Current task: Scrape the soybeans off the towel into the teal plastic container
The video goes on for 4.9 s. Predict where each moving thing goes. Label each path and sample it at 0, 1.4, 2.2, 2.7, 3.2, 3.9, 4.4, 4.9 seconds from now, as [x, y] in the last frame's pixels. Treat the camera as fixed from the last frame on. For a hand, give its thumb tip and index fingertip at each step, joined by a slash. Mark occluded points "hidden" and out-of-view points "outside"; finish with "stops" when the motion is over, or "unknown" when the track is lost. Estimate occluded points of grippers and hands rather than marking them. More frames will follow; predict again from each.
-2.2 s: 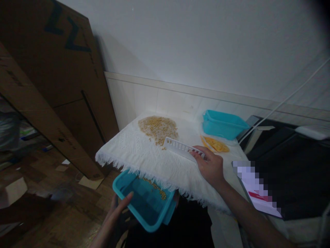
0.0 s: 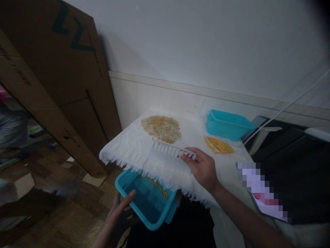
white slotted plastic scraper: [171, 154] [179, 131] [170, 130] [167, 132] [166, 134] [165, 135] [164, 138] [163, 141]
right hand: [180, 153]/[181, 152] [185, 126]/[189, 125] [176, 127]/[178, 126] [172, 129]/[175, 127] [170, 131]/[173, 129] [171, 131]/[174, 129] [170, 135]/[173, 131] [170, 137]/[172, 133]

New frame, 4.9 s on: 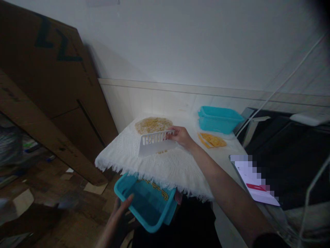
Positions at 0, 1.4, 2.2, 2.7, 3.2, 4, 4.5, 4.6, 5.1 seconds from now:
white slotted plastic scraper: [156, 143] [163, 155] [185, 165] [173, 178] [173, 149] [170, 157] [164, 172] [160, 180] [166, 144]
teal plastic container: hidden [154, 205] [153, 204] [150, 201] [146, 198] [144, 197] [142, 196] stops
right hand: [162, 138]/[165, 134] [171, 154]/[170, 153] [198, 167]/[191, 168] [190, 182]/[177, 181] [185, 154]/[181, 154] [183, 159]/[178, 161] [179, 173]/[170, 175] [178, 179]/[168, 181] [176, 148]/[173, 148]

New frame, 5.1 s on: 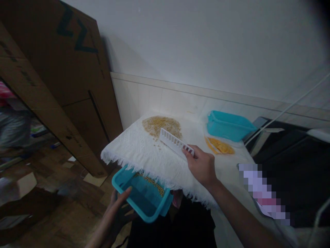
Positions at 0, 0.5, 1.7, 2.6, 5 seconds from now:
white slotted plastic scraper: [175, 143] [166, 141] [155, 166] [172, 137] [181, 142]
teal plastic container: [143, 193] [142, 192] [137, 189] [146, 195] [147, 200]
left hand: [132, 184]/[126, 182] [131, 183]/[123, 183] [128, 181]/[121, 180] [134, 184]/[125, 185] [136, 196]/[127, 183]
right hand: [185, 149]/[181, 148] [176, 147]/[173, 146] [168, 164]/[164, 167] [182, 139]/[182, 139] [191, 145]/[190, 145]

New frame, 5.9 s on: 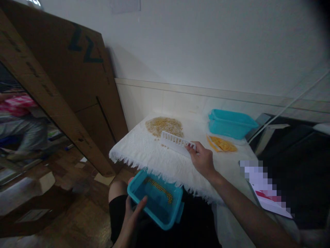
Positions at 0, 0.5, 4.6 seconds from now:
white slotted plastic scraper: [177, 143] [172, 145] [155, 156]
teal plastic container: [156, 198] [149, 188] [146, 182]
left hand: [146, 192]/[134, 189] [141, 185]/[132, 183] [136, 178]/[131, 176]
right hand: [186, 145]/[186, 145] [183, 149]/[181, 149] [166, 159]/[164, 159]

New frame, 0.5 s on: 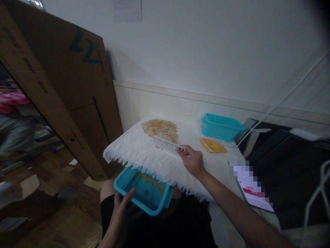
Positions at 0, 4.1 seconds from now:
white slotted plastic scraper: [168, 145] [151, 155]
teal plastic container: [143, 189] [141, 183]
left hand: [135, 186]/[125, 184] [130, 178]/[125, 177]
right hand: [178, 149]/[176, 150] [161, 158]/[160, 158]

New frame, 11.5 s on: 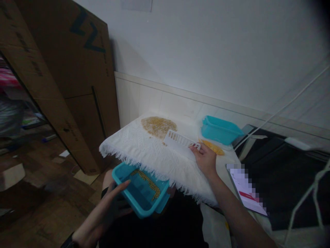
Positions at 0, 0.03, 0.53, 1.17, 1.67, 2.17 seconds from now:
white slotted plastic scraper: [180, 143] [180, 143] [176, 143] [172, 143] [163, 135] [159, 142]
left hand: [133, 177]/[126, 173] [133, 177]/[126, 173] [132, 177]/[123, 173] [133, 177]/[121, 172] [131, 176]/[120, 173] [126, 176]/[122, 174]
right hand: [190, 145]/[190, 147] [189, 145]/[189, 146] [184, 145]/[184, 145] [181, 147]/[180, 146] [171, 138]/[171, 139] [167, 143]/[167, 144]

